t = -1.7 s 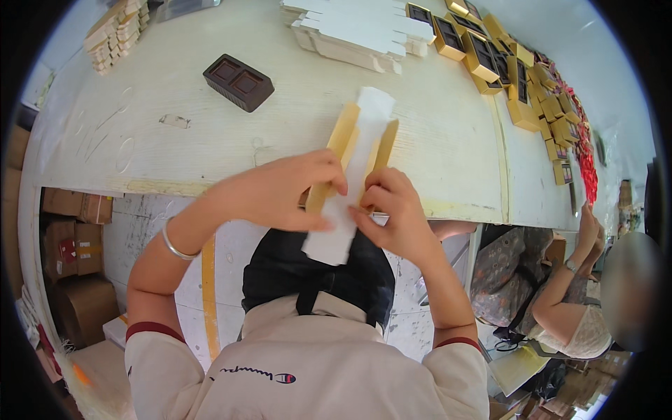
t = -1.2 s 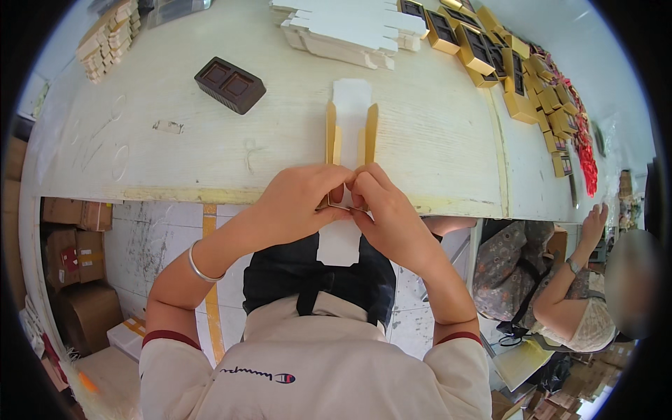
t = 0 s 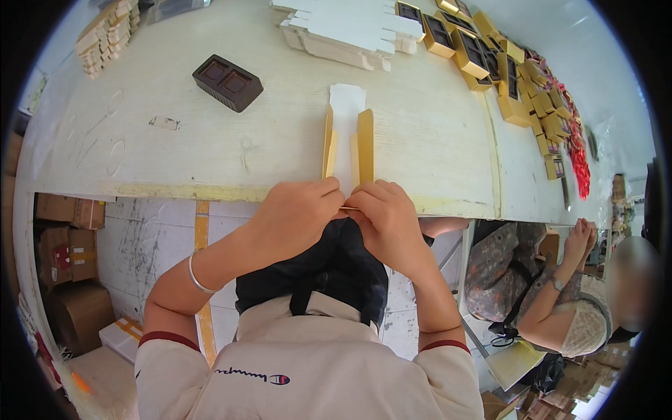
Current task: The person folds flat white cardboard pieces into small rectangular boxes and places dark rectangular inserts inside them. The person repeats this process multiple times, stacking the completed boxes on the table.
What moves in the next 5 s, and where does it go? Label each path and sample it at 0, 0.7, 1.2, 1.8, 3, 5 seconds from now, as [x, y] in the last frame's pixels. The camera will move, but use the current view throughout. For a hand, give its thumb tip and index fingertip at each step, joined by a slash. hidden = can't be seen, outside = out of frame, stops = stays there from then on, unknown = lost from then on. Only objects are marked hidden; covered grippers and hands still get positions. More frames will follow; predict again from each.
gold and white cardboard box: [348, 160] [347, 152] [339, 171] [344, 154] [338, 151] [344, 163]
dark plastic insert: [227, 83] [227, 83] [227, 83] [227, 83] [227, 83] [338, 154]
left hand: [338, 217]/[331, 207] [306, 185]/[312, 164] [316, 223]/[319, 198] [335, 198]/[337, 189] [336, 207]/[331, 192] [305, 194]/[320, 128]
right hand: [351, 215]/[348, 206] [377, 193]/[375, 177] [370, 213]/[356, 194] [353, 219]/[349, 186] [353, 204]/[350, 200] [377, 177]/[362, 150]

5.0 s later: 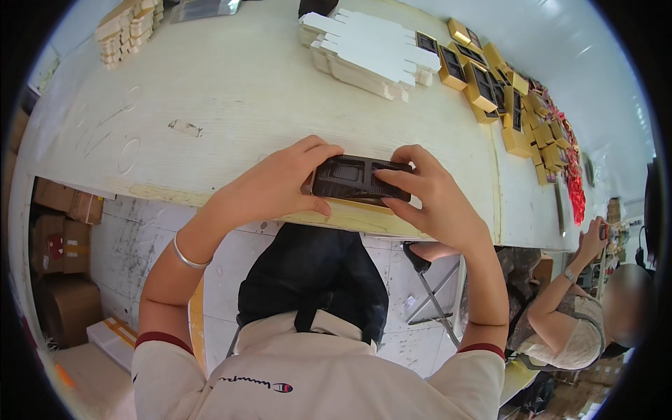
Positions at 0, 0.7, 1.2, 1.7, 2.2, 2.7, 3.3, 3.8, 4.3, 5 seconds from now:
gold and white cardboard box: [362, 187] [353, 189] [351, 185] [340, 174] [328, 178] [337, 181] [341, 179] [344, 182] [372, 195] [505, 154]
dark plastic insert: [362, 180] [358, 183] [358, 178] [348, 169] [336, 172] [344, 175] [346, 173] [346, 175] [374, 189] [511, 152]
left hand: [323, 214]/[341, 152] [322, 200]/[348, 151] [344, 195]/[356, 148] [351, 209]/[360, 147] [350, 222]/[360, 150] [318, 200]/[344, 155] [304, 203]/[322, 155] [309, 199]/[309, 170] [345, 203]/[363, 156] [325, 15]/outside
right hand: [393, 202]/[381, 176] [399, 213]/[383, 195] [379, 217]/[379, 188] [379, 205]/[368, 187] [353, 238]/[360, 181] [350, 208]/[358, 172] [368, 207]/[363, 169] [369, 207]/[361, 175] [397, 214]/[393, 183] [476, 163]/[489, 147]

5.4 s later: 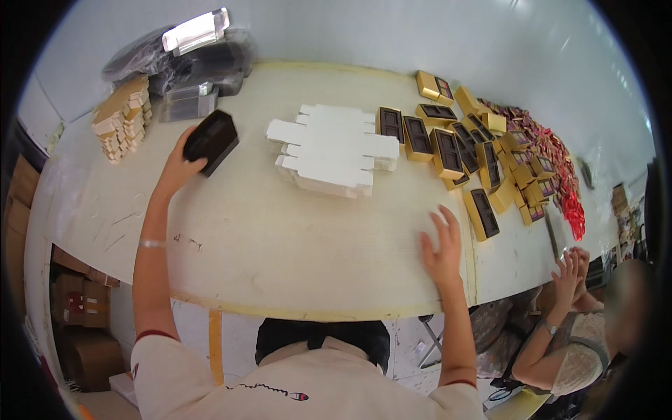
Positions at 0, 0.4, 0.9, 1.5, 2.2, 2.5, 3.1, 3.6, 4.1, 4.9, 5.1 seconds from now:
stack of dark plastic inserts: [211, 142] [194, 161] [200, 168] [206, 199] stops
gold and white cardboard box: [333, 143] [333, 143] [330, 137] [343, 276] [342, 282] [344, 281] [330, 302] [333, 291] [335, 287] [334, 295] [335, 294]
left hand: [202, 158]/[195, 123] [184, 175]/[167, 143] [198, 178]/[190, 142] [316, 323]/[319, 290] [326, 321]/[329, 310] [328, 299]/[327, 293] [314, 279]/[322, 278] [325, 279]/[330, 275] [321, 305]/[324, 294] [312, 309]/[329, 301] [303, 331]/[322, 316]
right hand: [422, 231]/[430, 212] [338, 179]/[340, 172] [344, 166]/[344, 167] [374, 312]/[377, 306] [356, 324]/[359, 306] [361, 297]/[362, 292] [373, 329]/[365, 312] [353, 317]/[349, 305] [359, 302]/[349, 294] [336, 331]/[339, 321] [337, 326]/[345, 322]

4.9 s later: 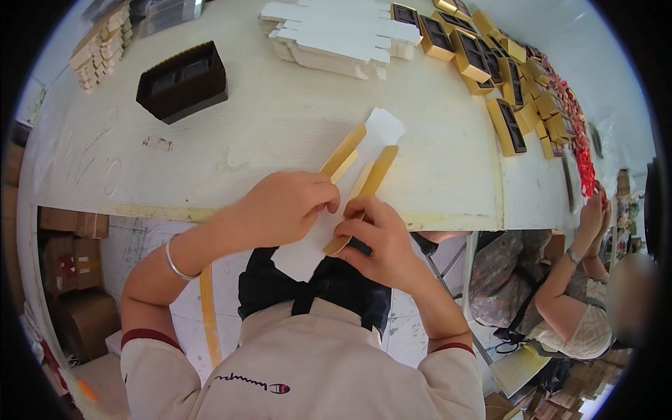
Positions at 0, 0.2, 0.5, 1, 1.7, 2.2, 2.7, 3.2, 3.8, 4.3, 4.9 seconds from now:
gold and white cardboard box: [342, 191] [344, 189] [350, 184] [347, 187] [353, 180] [350, 185] [356, 185] [353, 186] [328, 181] [331, 175] [332, 171]
left hand: [310, 217]/[333, 205] [298, 246]/[323, 224] [331, 248]/[334, 222] [341, 244]/[334, 232] [338, 228]/[344, 203] [338, 237]/[328, 229] [332, 238]/[325, 232] [321, 223]/[345, 199] [317, 241]/[345, 212] [326, 224]/[315, 213] [330, 225]/[325, 218]
right hand: [340, 249]/[345, 233] [342, 241]/[354, 235] [344, 241]/[349, 231] [358, 257]/[347, 231] [351, 230]/[370, 201] [351, 245]/[349, 227] [346, 245]/[350, 238] [378, 214]/[381, 207] [354, 248]/[358, 212] [345, 223]/[353, 218] [360, 246]/[344, 223]

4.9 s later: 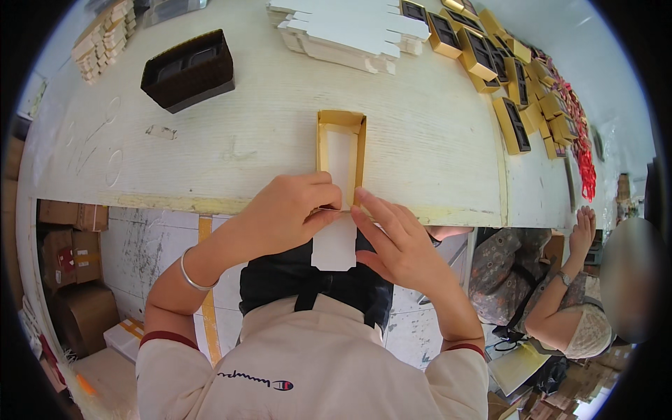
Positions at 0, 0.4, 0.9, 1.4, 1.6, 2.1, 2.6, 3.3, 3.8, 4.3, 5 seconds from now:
gold and white cardboard box: [340, 163] [341, 161] [345, 158] [331, 171] [327, 169] [325, 165] [322, 167] [325, 165] [347, 157] [352, 152] [347, 157]
dark plastic insert: hidden hidden hidden hidden hidden [193, 60] [193, 61] [195, 46] [394, 153] [352, 149] [348, 153]
left hand: [337, 218]/[333, 211] [335, 204]/[339, 172] [327, 212]/[319, 204] [309, 208]/[321, 161] [299, 200]/[306, 147] [309, 194]/[313, 148] [319, 205]/[319, 163] [317, 199]/[317, 147] [323, 193]/[323, 119] [321, 183]/[332, 125] [322, 192]/[347, 121]
right hand: [366, 240]/[353, 215] [354, 205]/[356, 190] [344, 218]/[341, 201] [369, 199]/[354, 133] [365, 199]/[354, 140] [370, 159]/[364, 94] [237, 63]/[236, 65] [224, 36]/[234, 34] [400, 116]/[421, 126] [403, 192]/[385, 150] [374, 194]/[365, 172]

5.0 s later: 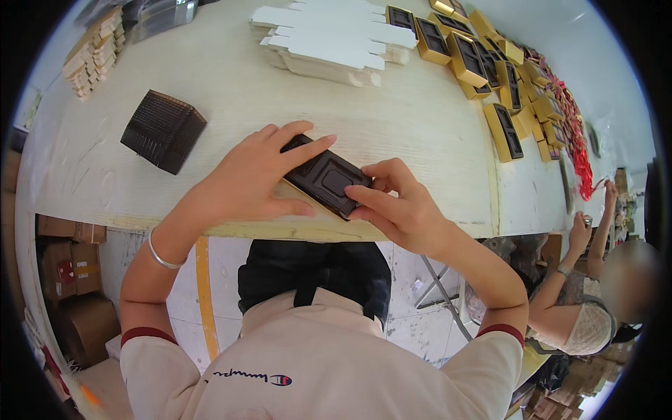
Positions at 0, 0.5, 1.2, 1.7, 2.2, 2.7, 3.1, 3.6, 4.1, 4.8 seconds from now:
stack of dark plastic inserts: [164, 131] [164, 131] [164, 131] [164, 131] [164, 131] [150, 115] [170, 96] [164, 94] stops
gold and white cardboard box: [328, 182] [311, 174] [324, 178] [455, 147] [514, 132] stops
dark plastic insert: [329, 176] [312, 170] [327, 174] [461, 139] [517, 129] stops
gold and white cardboard box: hidden hidden [331, 31] [331, 31] [331, 31] [331, 31] [331, 31] [327, 25] [337, 193] [341, 180]
left hand: [307, 212]/[329, 141] [320, 218]/[339, 155] [286, 196]/[319, 160] [317, 263]/[328, 175] unknown
right hand: [358, 213]/[348, 193] [354, 213]/[338, 185] [348, 216]/[348, 184] [467, 178]/[475, 156] [310, 151]/[300, 111] [164, 117]/[164, 102] [246, 73]/[250, 40] [350, 50]/[348, 43] [364, 245]/[369, 239] [367, 207]/[366, 200]

